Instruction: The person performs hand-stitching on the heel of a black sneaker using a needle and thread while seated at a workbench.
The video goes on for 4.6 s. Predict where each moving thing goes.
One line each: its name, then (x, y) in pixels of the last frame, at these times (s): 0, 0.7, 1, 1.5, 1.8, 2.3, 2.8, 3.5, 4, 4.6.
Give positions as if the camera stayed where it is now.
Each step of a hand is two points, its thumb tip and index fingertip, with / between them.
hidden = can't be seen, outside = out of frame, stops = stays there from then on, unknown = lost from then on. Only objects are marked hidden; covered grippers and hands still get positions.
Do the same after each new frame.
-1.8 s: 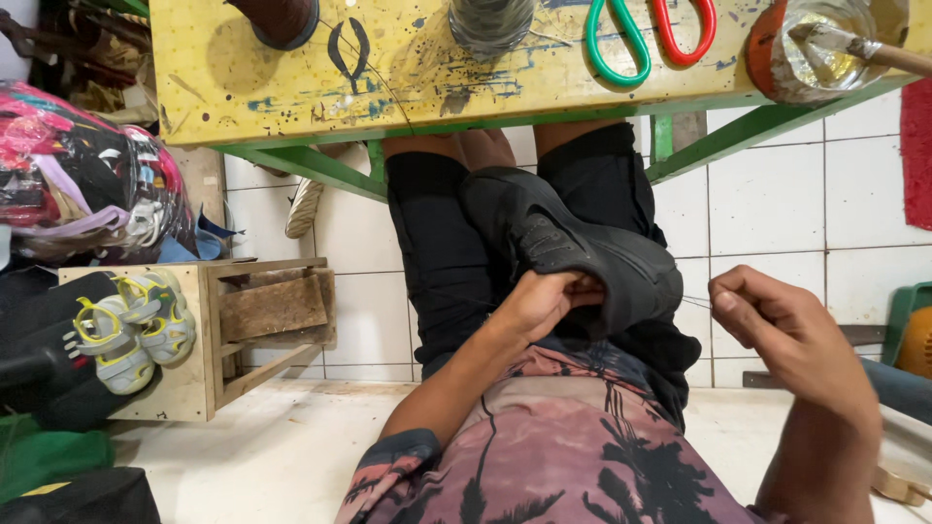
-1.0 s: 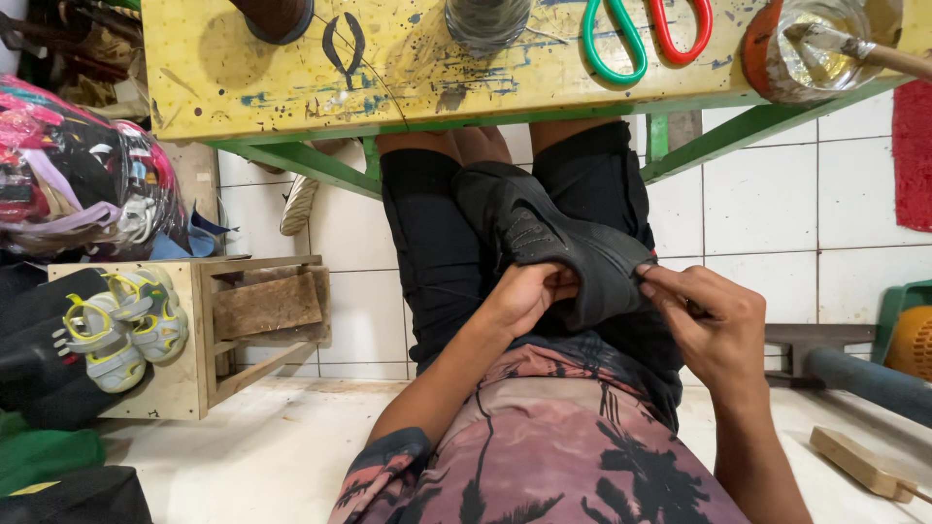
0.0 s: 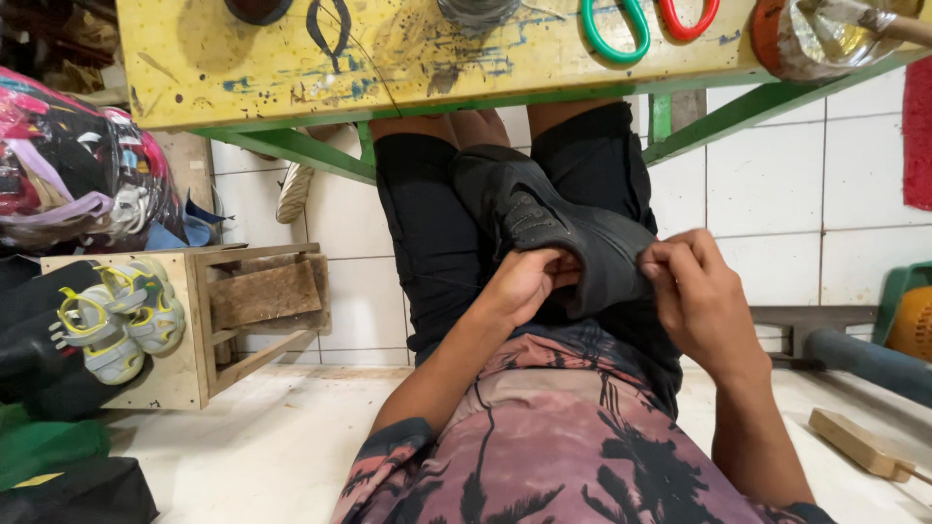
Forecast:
black sneaker: (561, 229) (568, 222) (567, 226) (578, 210) (572, 214) (571, 217) (571, 218) (571, 208) stops
sewing needle with thread: hidden hidden hidden (533, 248) hidden hidden hidden hidden (645, 266) (645, 263)
left hand: (567, 253)/(577, 252) (559, 245)/(560, 246) (558, 244)/(560, 246) (469, 265)/(486, 269) (563, 247)/(580, 252) (591, 269)/(605, 254) (593, 257)/(610, 248) (612, 280)/(601, 270) stops
right hand: (656, 264)/(652, 264) (725, 370)/(725, 346) (692, 269)/(686, 217) (646, 266)/(722, 293) (637, 271)/(663, 280) (635, 284)/(692, 291) (639, 279)/(684, 276) (698, 279)/(694, 269) (667, 274)/(657, 266) (669, 272)/(656, 266)

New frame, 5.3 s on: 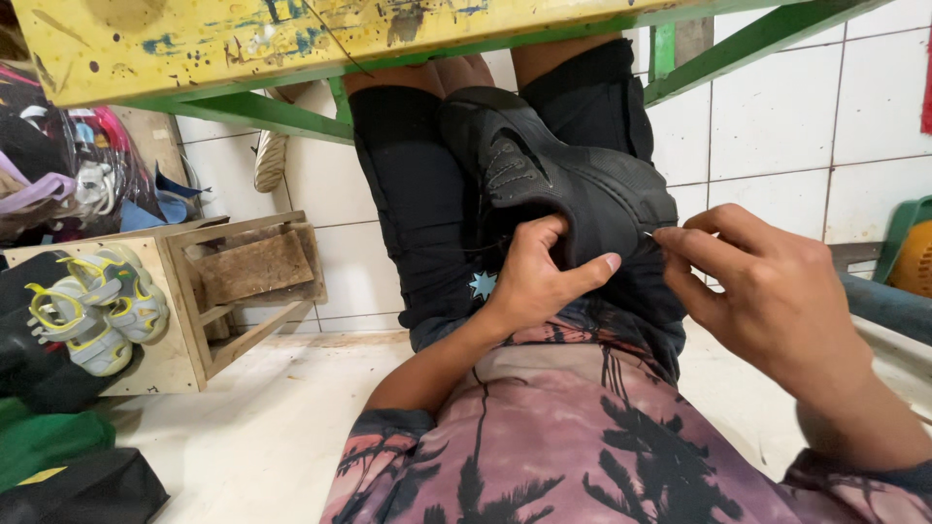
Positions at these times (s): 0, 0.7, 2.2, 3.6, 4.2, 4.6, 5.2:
sewing needle with thread: (650, 234) hidden hidden (735, 239) (703, 237) (686, 235) (626, 238)
left hand: (614, 256)/(599, 249) (614, 255)/(576, 259) (600, 235)/(597, 247) (592, 208)/(573, 225) (575, 187)/(556, 213) (567, 185)/(549, 210) (566, 180)/(551, 207)
right hand: (672, 250)/(661, 240) (641, 240)/(655, 237) (687, 251)/(695, 245) (768, 235)/(763, 258) (672, 198)/(672, 175) (711, 243)/(696, 256) (695, 296)/(697, 289)

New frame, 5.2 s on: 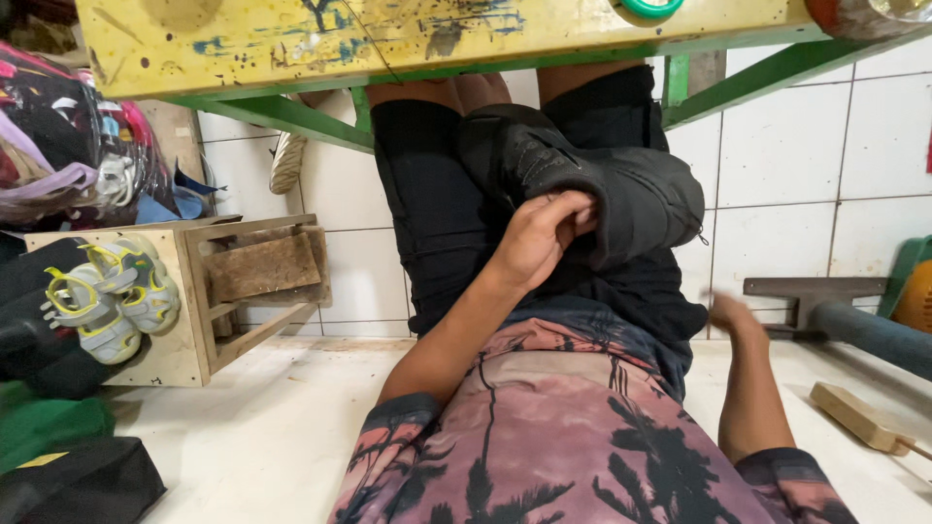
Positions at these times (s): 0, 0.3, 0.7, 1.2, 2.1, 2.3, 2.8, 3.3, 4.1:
sewing needle with thread: (647, 253) (615, 253) (569, 252) hidden hidden hidden hidden (695, 238) (696, 235)
left hand: (588, 196)/(572, 221) (586, 201)/(576, 224) (518, 267)/(531, 286) (602, 205)/(612, 206) (629, 235)/(644, 217) (632, 236)/(648, 218) (612, 248)/(627, 235) (609, 250)/(623, 237) (607, 252)/(618, 240)
right hand: (703, 320)/(704, 313) (709, 254)/(713, 196) (645, 242)/(725, 283) (666, 231)/(705, 258) (653, 247)/(708, 254) (656, 250)/(708, 251) (792, 239)/(788, 210) (720, 244)/(711, 240) (725, 246)/(708, 241)

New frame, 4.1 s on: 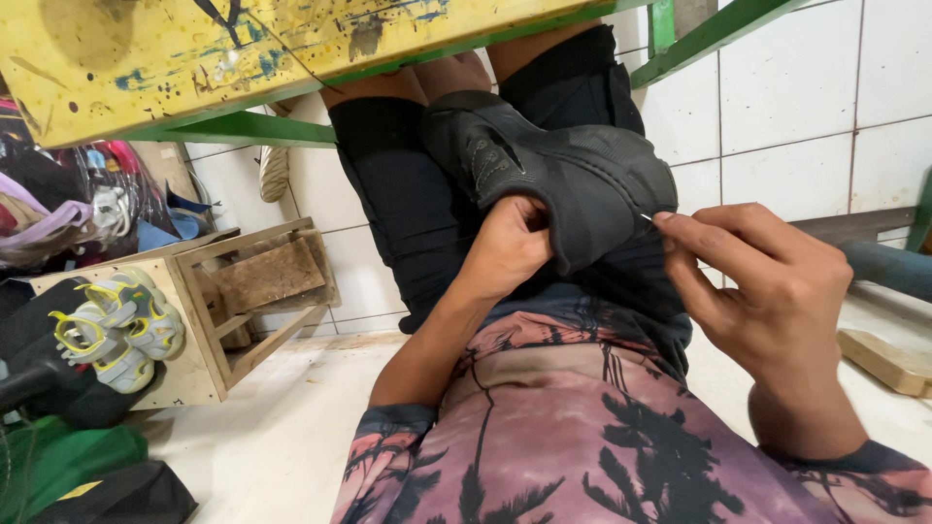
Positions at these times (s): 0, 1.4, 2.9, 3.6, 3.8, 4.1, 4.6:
black sneaker: (553, 176) (535, 176) (543, 177) (542, 179) (542, 179) (540, 177) (534, 181)
left hand: (573, 237)/(584, 223) (555, 240)/(555, 240) (577, 234)/(578, 232) (583, 211)/(589, 215) (599, 204)/(597, 224) (605, 207)/(612, 217) (603, 210)/(595, 224)
right hand: (681, 227)/(660, 224) (720, 207)/(699, 199) (693, 201)/(710, 191) (683, 209)/(706, 199) (691, 206)/(709, 191) (681, 215)/(703, 199) (672, 211)/(689, 196)

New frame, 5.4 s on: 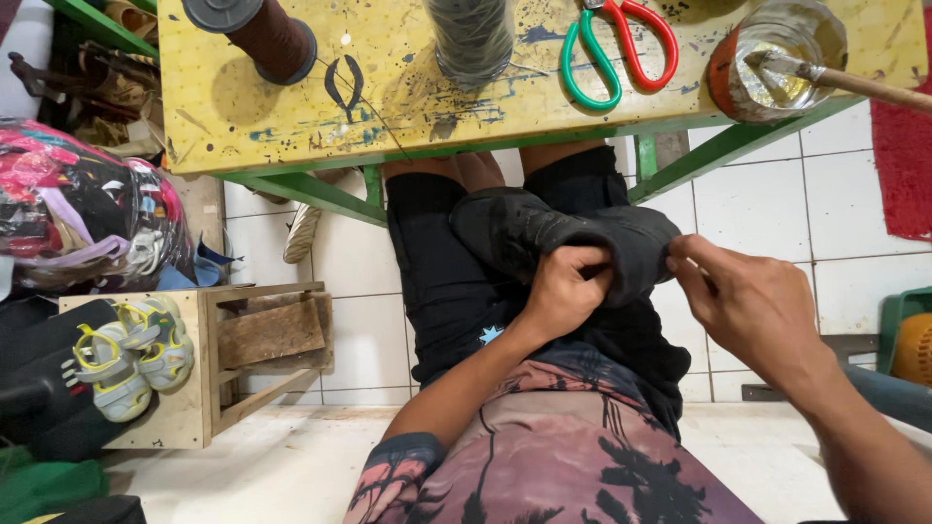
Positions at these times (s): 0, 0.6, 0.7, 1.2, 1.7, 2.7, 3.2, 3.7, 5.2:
black sneaker: (569, 237) (572, 234) (570, 234) (577, 233) (577, 230) (574, 229) (569, 232) (588, 254) (599, 250)
sewing needle with thread: hidden (752, 227) (748, 229) (728, 241) (707, 252) (686, 262) hidden hidden hidden
left hand: (616, 267)/(625, 266) (618, 261)/(622, 254) (613, 261)/(616, 257) (602, 258)/(584, 275) (610, 248)/(585, 269) (589, 239)/(583, 263) (529, 231)/(543, 230) (584, 258)/(573, 287) (574, 262)/(558, 291)
right hand: (678, 263)/(679, 258) (773, 221)/(786, 224) (766, 238)/(758, 244) (743, 252)/(734, 277) (717, 269)/(715, 264) (711, 277)/(693, 295) (701, 398)/(709, 395) (705, 283)/(692, 213) (648, 293)/(684, 238)

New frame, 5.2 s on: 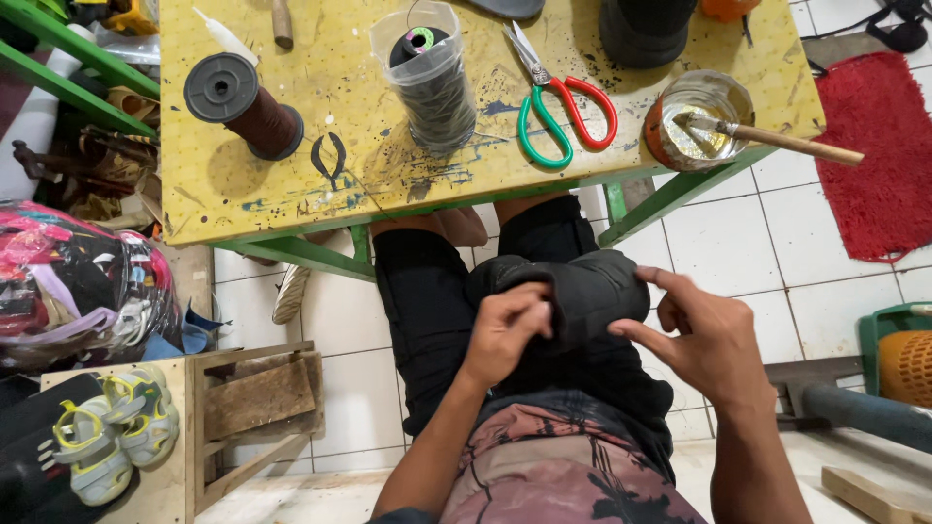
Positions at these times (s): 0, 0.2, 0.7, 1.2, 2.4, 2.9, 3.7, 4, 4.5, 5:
black sneaker: (568, 293) (563, 293) (560, 292) (564, 291) (562, 291) (560, 292) (553, 290) stops
left hand: (546, 305)/(534, 333) (495, 304)/(500, 340) (570, 310)/(596, 294) (581, 305)/(595, 288) (571, 298)/(580, 300) (587, 330)/(589, 307) (576, 322)/(571, 304) (573, 326)/(569, 308) (576, 331)/(570, 322) (580, 333)/(575, 324)
right hand: (617, 330)/(642, 277) (617, 328)/(657, 297) (615, 328)/(649, 304) (610, 319)/(648, 320) (614, 326)/(645, 304) (617, 330)/(632, 314) (668, 302)/(662, 275) (625, 329)/(609, 311) (621, 323)/(608, 317) (622, 321)/(609, 317)

